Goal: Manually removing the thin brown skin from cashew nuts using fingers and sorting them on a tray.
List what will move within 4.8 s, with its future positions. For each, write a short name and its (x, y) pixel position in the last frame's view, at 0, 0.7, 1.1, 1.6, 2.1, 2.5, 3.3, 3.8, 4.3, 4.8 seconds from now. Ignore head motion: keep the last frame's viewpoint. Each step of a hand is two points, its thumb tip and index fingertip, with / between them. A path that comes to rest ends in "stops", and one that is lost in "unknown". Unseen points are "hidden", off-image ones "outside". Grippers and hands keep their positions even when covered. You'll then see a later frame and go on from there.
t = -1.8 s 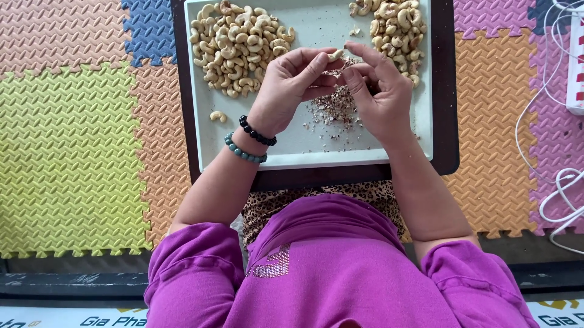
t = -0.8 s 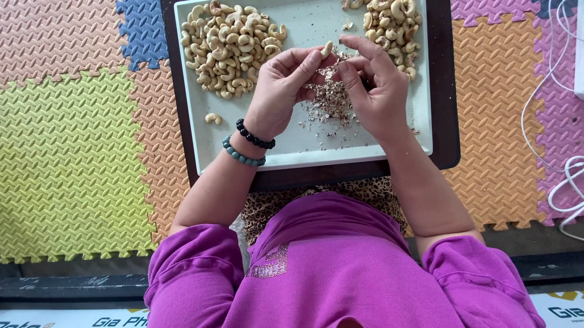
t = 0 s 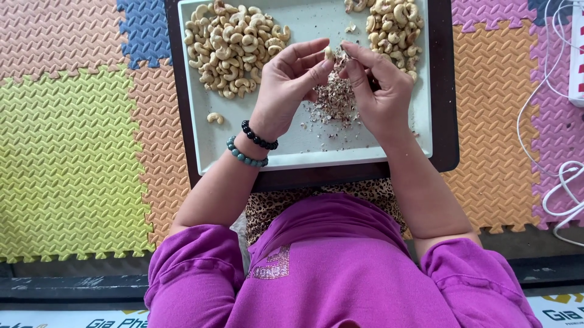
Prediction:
small black-handled knife: (372, 79) (400, 69) (420, 62) (377, 61) (382, 65) (373, 80) stops
left hand: (326, 67)/(325, 43) (320, 60)/(319, 52) (274, 44)/(278, 33) (338, 73)/(336, 43) (334, 77)/(336, 58) (325, 64)/(331, 37) (330, 73)/(334, 51) (329, 69)/(333, 49) (329, 69)/(331, 46) (331, 73)/(330, 55)
right hand: (346, 66)/(345, 47) (377, 42)/(384, 17) (385, 47)/outside (339, 62)/(366, 7) (339, 67)/(364, 24) (343, 70)/(347, 42) (340, 66)/(338, 48) (341, 71)/(341, 46) (340, 72)/(341, 44) (341, 63)/(340, 43)

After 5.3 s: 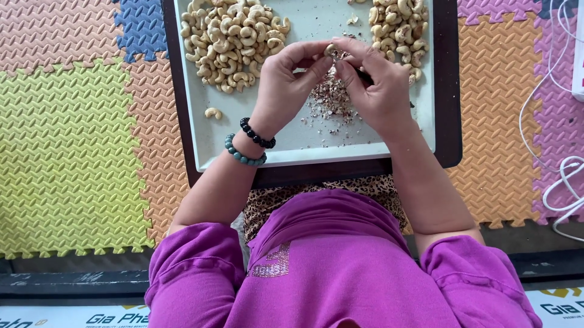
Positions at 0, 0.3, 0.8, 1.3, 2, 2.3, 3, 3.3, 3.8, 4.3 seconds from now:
left hand: (329, 67)/(330, 46) (330, 63)/(332, 53) (325, 61)/(332, 42) (327, 63)/(331, 56) (326, 61)/(330, 50) (329, 62)/(332, 51) (322, 54)/(328, 39) stops
right hand: (336, 67)/(337, 40) (339, 55)/(336, 34) (336, 67)/(337, 39) (338, 55)/(338, 33) (337, 61)/(336, 37) (335, 64)/(339, 37) (345, 53)/(340, 30) (336, 60)/(338, 34) (335, 64)/(339, 38) (343, 59)/(344, 34)

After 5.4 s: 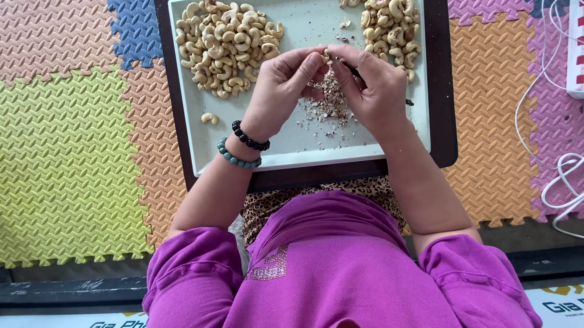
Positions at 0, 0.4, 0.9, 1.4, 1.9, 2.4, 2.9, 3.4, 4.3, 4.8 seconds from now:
left hand: (317, 61)/(327, 52) (311, 58)/(326, 50) (319, 62)/(324, 39) (318, 62)/(323, 39) (320, 64)/(325, 42) (320, 67)/(325, 48) (321, 69)/(325, 48) (320, 67)/(328, 47) (321, 67)/(318, 42) (324, 73)/(317, 53)
right hand: (332, 65)/(332, 46) (337, 62)/(341, 36) (334, 67)/(334, 45) (333, 67)/(333, 44) (335, 66)/(336, 47) (332, 69)/(332, 53) (331, 72)/(332, 54) (343, 63)/(345, 40) (329, 75)/(331, 59) (332, 71)/(332, 53)

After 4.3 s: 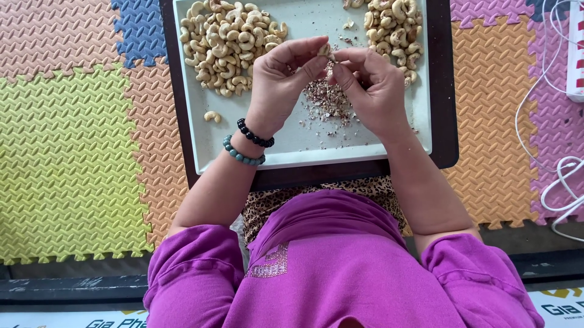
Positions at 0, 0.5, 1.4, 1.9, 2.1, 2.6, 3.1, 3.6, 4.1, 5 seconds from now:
small black-handled knife: (363, 79) (364, 83) (374, 73) (369, 79) (367, 80) (367, 80) (364, 85) (368, 79) (360, 82) (421, 49)
left hand: (324, 65)/(321, 40) (326, 71)/(319, 51) (323, 65)/(332, 47) (315, 60)/(327, 39) (315, 61)/(328, 42) (316, 60)/(328, 45) (318, 59)/(324, 61) (314, 57)/(322, 58) (312, 52)/(316, 65) (249, 32)/(232, 42)
right hand: (332, 74)/(334, 57) (334, 69)/(335, 51) (344, 62)/(343, 48) (338, 68)/(340, 46) (337, 66)/(340, 44) (339, 62)/(335, 48) (330, 71)/(332, 49) (337, 64)/(338, 46) (330, 68)/(326, 53) (373, 32)/outside

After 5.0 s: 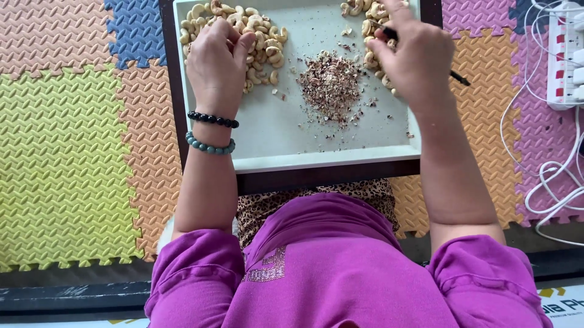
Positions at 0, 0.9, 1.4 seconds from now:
small black-handled knife: (420, 52) (381, 70) (367, 80)
left hand: (251, 35)/(234, 45) (316, 60)/(323, 42) (325, 70)/(327, 43)
right hand: (373, 35)/outside (360, 53)/(354, 30) (334, 75)/(336, 45)

